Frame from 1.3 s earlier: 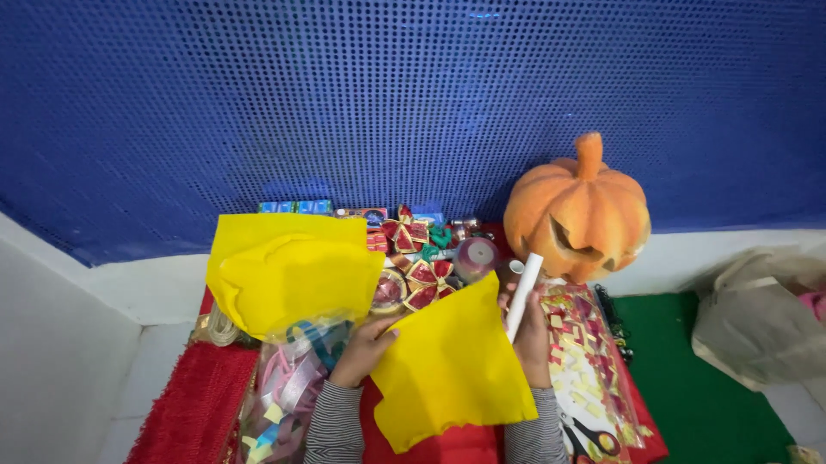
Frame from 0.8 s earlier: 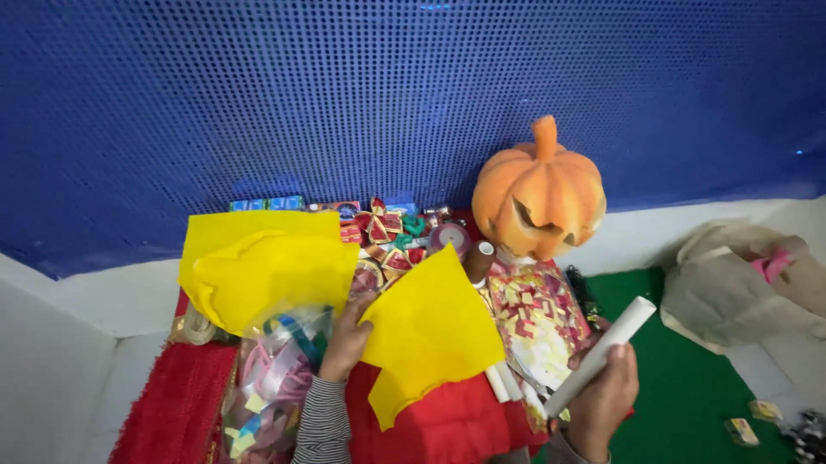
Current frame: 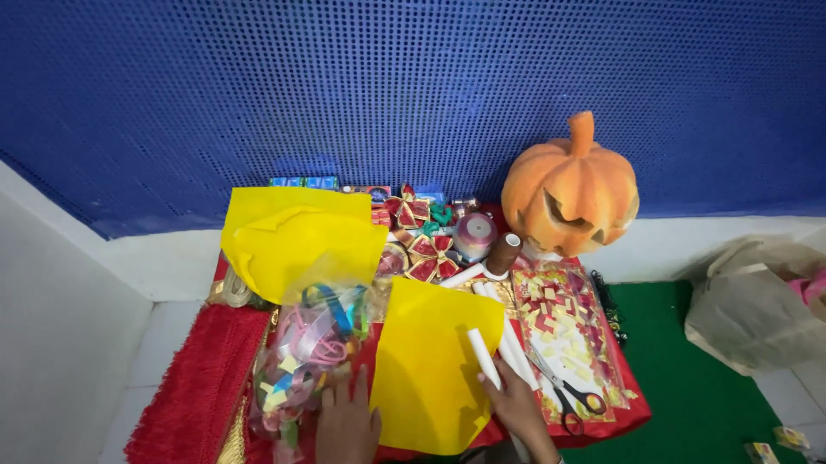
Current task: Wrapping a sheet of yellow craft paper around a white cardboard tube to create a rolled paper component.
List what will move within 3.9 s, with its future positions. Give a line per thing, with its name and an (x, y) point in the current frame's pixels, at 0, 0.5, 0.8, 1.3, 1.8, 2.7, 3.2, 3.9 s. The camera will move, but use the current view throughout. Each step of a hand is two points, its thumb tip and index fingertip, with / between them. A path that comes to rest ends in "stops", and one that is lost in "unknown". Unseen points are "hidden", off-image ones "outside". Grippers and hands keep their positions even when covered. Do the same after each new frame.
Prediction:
yellow craft sheet: (432, 365) (440, 363) (442, 356) (433, 353) (442, 361) (442, 361) (442, 361) (436, 339)
white cardboard tube: (487, 362) (509, 360) (422, 374) (449, 397) (427, 406) (446, 402) (447, 410) (440, 394)
left hand: (380, 410)/(365, 371) (398, 424)/(402, 393) (395, 425)/(386, 385) (394, 419)/(376, 379) (397, 424)/(371, 379) (398, 461)/(385, 396) (405, 435)/(393, 384) (413, 359)/(398, 333)
right hand: (480, 372)/(485, 359) (506, 348)/(505, 322) (418, 385)/(412, 358) (428, 407)/(424, 384) (410, 413)/(404, 392) (429, 413)/(426, 392) (427, 420)/(425, 400) (425, 405)/(417, 387)

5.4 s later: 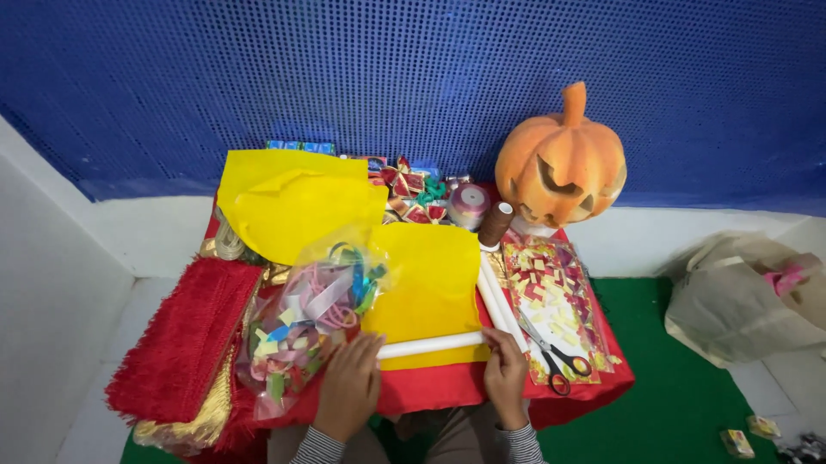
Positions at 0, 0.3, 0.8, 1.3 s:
clear plastic bag of ribbons: (307, 322) (307, 322) (325, 301) (310, 313)
left hand: (375, 366)/(383, 337) (357, 363)/(357, 341) (317, 307)/(296, 286) (265, 340)/(254, 332)

